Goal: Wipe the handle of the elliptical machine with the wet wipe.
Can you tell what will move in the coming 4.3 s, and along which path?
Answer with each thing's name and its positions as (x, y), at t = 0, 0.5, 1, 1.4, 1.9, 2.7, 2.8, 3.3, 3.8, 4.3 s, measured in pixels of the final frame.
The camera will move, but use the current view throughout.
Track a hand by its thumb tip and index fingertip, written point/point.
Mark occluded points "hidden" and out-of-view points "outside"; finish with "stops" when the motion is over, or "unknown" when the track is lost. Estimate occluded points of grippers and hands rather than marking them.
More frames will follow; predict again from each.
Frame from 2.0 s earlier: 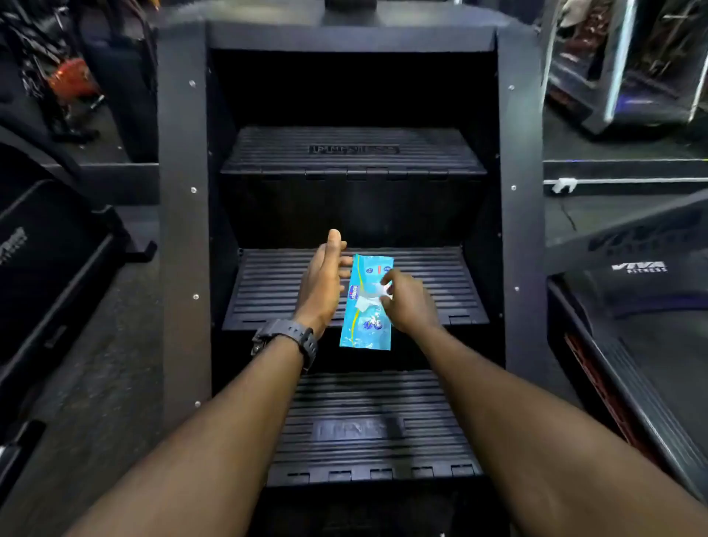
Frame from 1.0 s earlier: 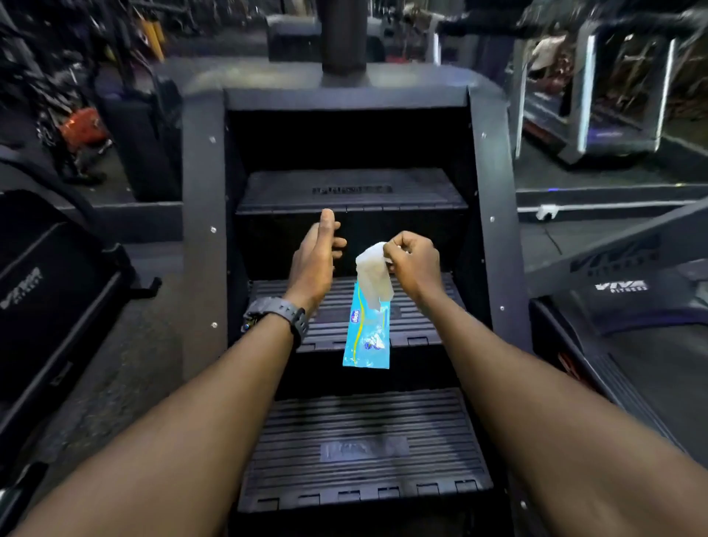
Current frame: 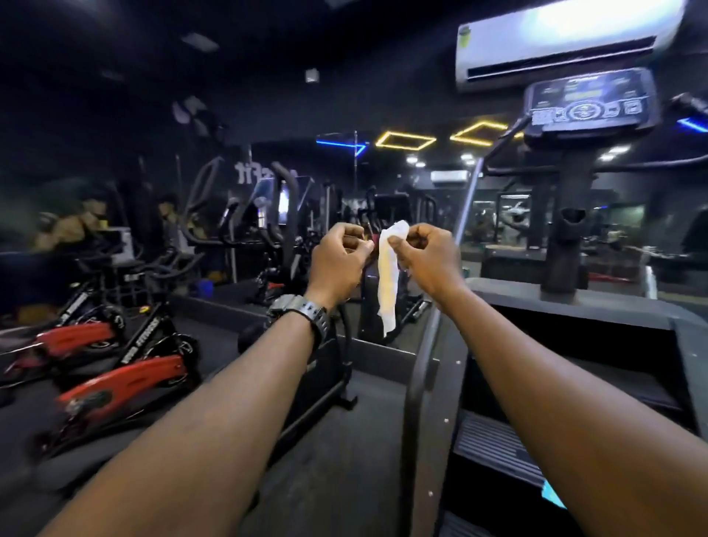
white wet wipe: (388, 277) (243, 270) (261, 241) (272, 234) (285, 230) (285, 220) (282, 243) (285, 222) (278, 221) (279, 238)
left hand: (370, 240)/(365, 235) (198, 236)/(199, 233) (231, 221)/(233, 221) (258, 220)/(258, 218) (282, 221)/(279, 217) (274, 221)/(277, 215) (272, 221)/(277, 214) (273, 223)/(278, 213) (279, 224)/(281, 213) (281, 229)/(284, 222)
right hand: (392, 237)/(396, 243) (245, 236)/(251, 241) (259, 217)/(264, 223) (270, 215)/(273, 218) (283, 212)/(286, 213) (281, 220)/(281, 219) (279, 237)/(280, 236) (282, 216)/(282, 215) (280, 224)/(281, 223) (279, 233)/(281, 232)

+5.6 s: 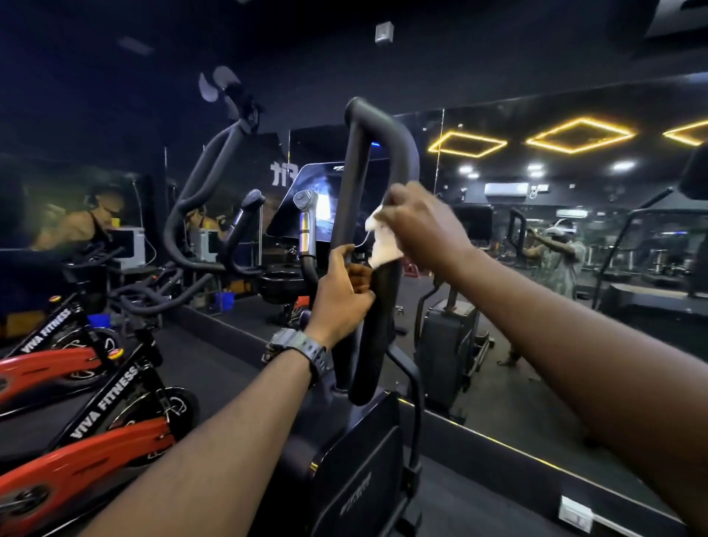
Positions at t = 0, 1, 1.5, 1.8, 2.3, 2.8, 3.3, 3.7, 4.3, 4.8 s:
white wet wipe: (383, 238) (361, 272) (349, 342) (370, 311) (364, 349) (344, 311) (315, 257) (323, 241) (323, 234) (330, 178)
left hand: (372, 296)/(356, 252) (345, 303)/(346, 278) (346, 301)/(350, 284) (351, 306)/(357, 285) (356, 307)/(361, 297) (339, 291)/(337, 261) (327, 277)/(338, 264) (327, 269)/(339, 256) (342, 251)/(342, 235) (347, 242)/(343, 228)
right hand: (388, 228)/(383, 221) (368, 267)/(374, 262) (359, 341)/(359, 340) (380, 322)/(373, 311) (375, 348)/(368, 339) (352, 312)/(352, 308) (326, 255)/(321, 250) (337, 238)/(329, 236) (333, 241)/(327, 236) (340, 180)/(338, 178)

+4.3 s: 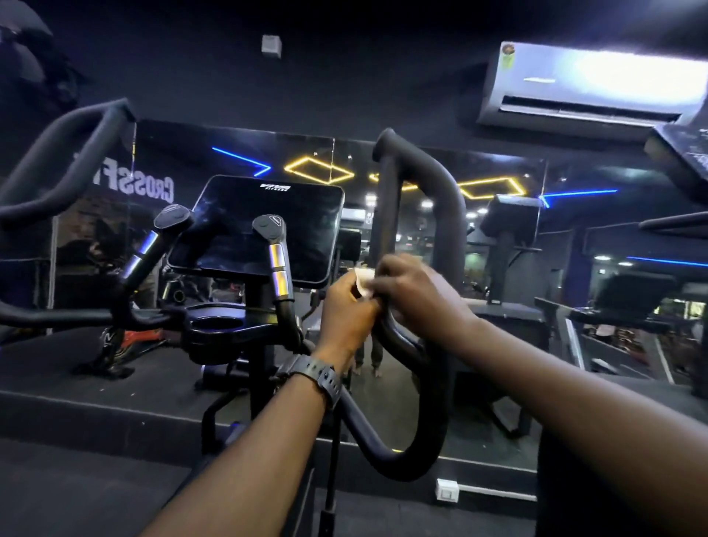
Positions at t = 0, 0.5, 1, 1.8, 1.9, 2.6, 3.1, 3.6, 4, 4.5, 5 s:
white wet wipe: (364, 281) (372, 215) (377, 178) (377, 162) (381, 169) (394, 140) (393, 134) (408, 139) (368, 136) (431, 164) (438, 191)
left hand: (383, 301)/(386, 282) (394, 290)/(383, 274) (391, 275)/(378, 242) (396, 227)/(393, 193) (394, 228)/(395, 194) (392, 228)/(391, 190) (398, 199)/(395, 157) (403, 176)/(395, 159) (404, 177)/(397, 168) (399, 182)/(409, 156) (406, 201)/(407, 159)
right hand: (381, 290)/(368, 283) (393, 220)/(380, 216) (391, 202)/(381, 195) (392, 175)/(380, 170) (394, 180)/(383, 174) (419, 140)/(400, 137) (411, 144)/(401, 137) (420, 142)/(412, 138) (383, 128)/(371, 128) (435, 188)/(430, 184) (446, 200)/(439, 197)

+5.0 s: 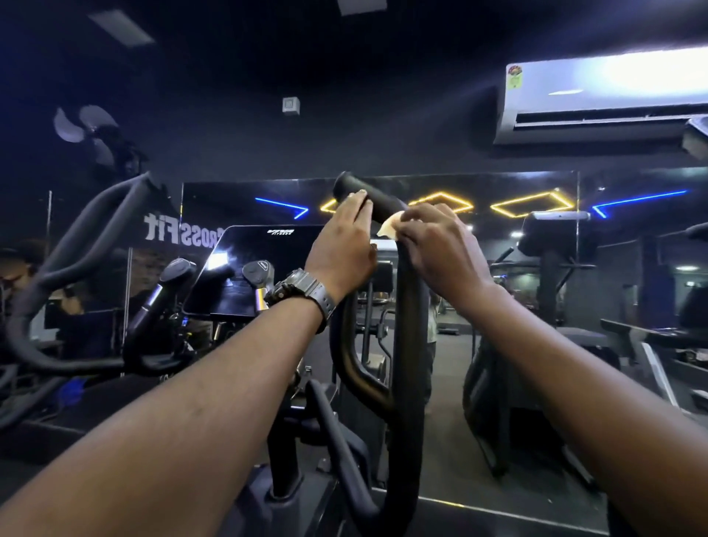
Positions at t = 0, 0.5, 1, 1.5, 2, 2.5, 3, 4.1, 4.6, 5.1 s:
white wet wipe: (391, 226) (401, 238) (407, 244) (407, 288) (388, 352) (383, 388) hidden (407, 367) (434, 376) (427, 348)
left hand: (365, 238)/(363, 198) (386, 246)/(386, 199) (394, 273)/(398, 223) (401, 294)/(397, 260) (356, 355)/(377, 319) (354, 364)/(354, 319) (333, 357)/(339, 321) (404, 391)/(395, 353) (418, 381)/(399, 334) (425, 343)/(401, 307)
right hand: (398, 235)/(393, 232) (406, 239)/(408, 243) (410, 256)/(411, 259) (413, 302)/(409, 297) (399, 351)/(403, 352) (390, 407)/(391, 395) (367, 373)/(364, 380) (428, 376)/(408, 347) (436, 393)/(428, 398) (422, 351)/(402, 345)

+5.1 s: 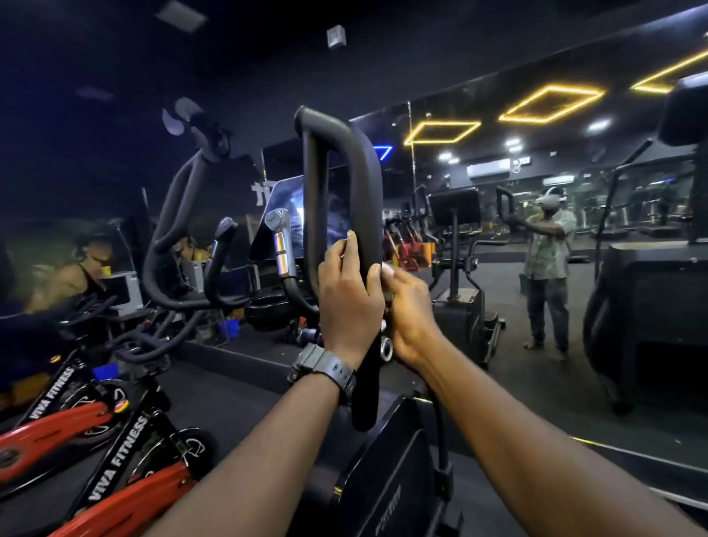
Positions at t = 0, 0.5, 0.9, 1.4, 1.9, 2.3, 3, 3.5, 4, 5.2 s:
white wet wipe: (387, 270) (386, 236) (385, 223) (379, 254) (366, 196) (369, 187) (393, 151) (387, 138) (389, 159) (374, 125)
left hand: (371, 264)/(348, 233) (373, 263)/(349, 234) (380, 239)/(347, 207) (381, 200)/(365, 201) (384, 203)/(362, 194) (385, 207)/(364, 192) (395, 190)/(367, 181) (402, 174)/(370, 166) (383, 169)/(371, 136) (365, 160)/(369, 107)
right hand: (381, 273)/(361, 269) (380, 248)/(361, 247) (379, 237)/(359, 230) (379, 248)/(367, 233) (366, 193)/(362, 182) (369, 186)/(371, 181) (393, 154)/(392, 152) (385, 155)/(380, 149) (386, 167)/(387, 157) (376, 135)/(366, 134)

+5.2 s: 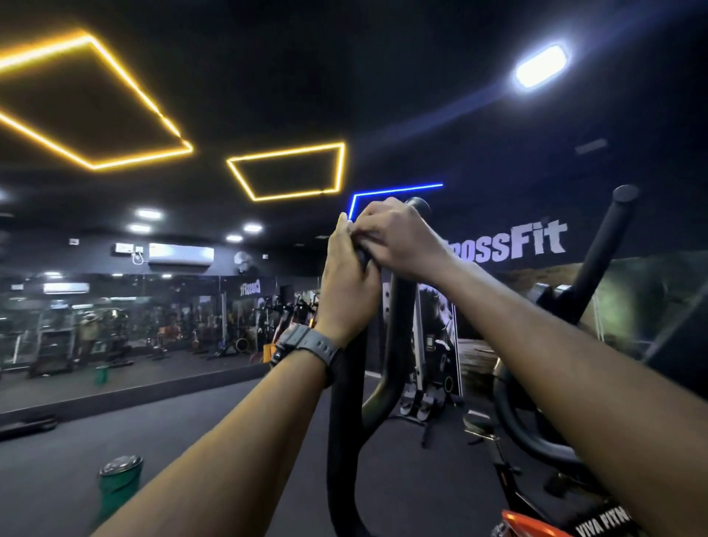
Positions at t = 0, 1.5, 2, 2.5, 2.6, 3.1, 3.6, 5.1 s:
white wet wipe: (353, 228) (386, 362) (382, 371) (375, 399) (377, 397) (373, 440) (394, 408) (420, 277)
left hand: (371, 259)/(344, 216) (366, 324)/(370, 280) (356, 404)/(364, 354) (349, 415)/(353, 362) (351, 419)/(354, 367) (353, 420)/(330, 378) (377, 444)/(384, 404) (414, 277)/(412, 259)
right hand: (362, 233)/(354, 238) (398, 347)/(391, 343) (389, 371)/(386, 372) (382, 400)/(377, 391) (387, 397)/(381, 389) (375, 435)/(373, 430) (391, 402)/(380, 397) (419, 266)/(417, 262)

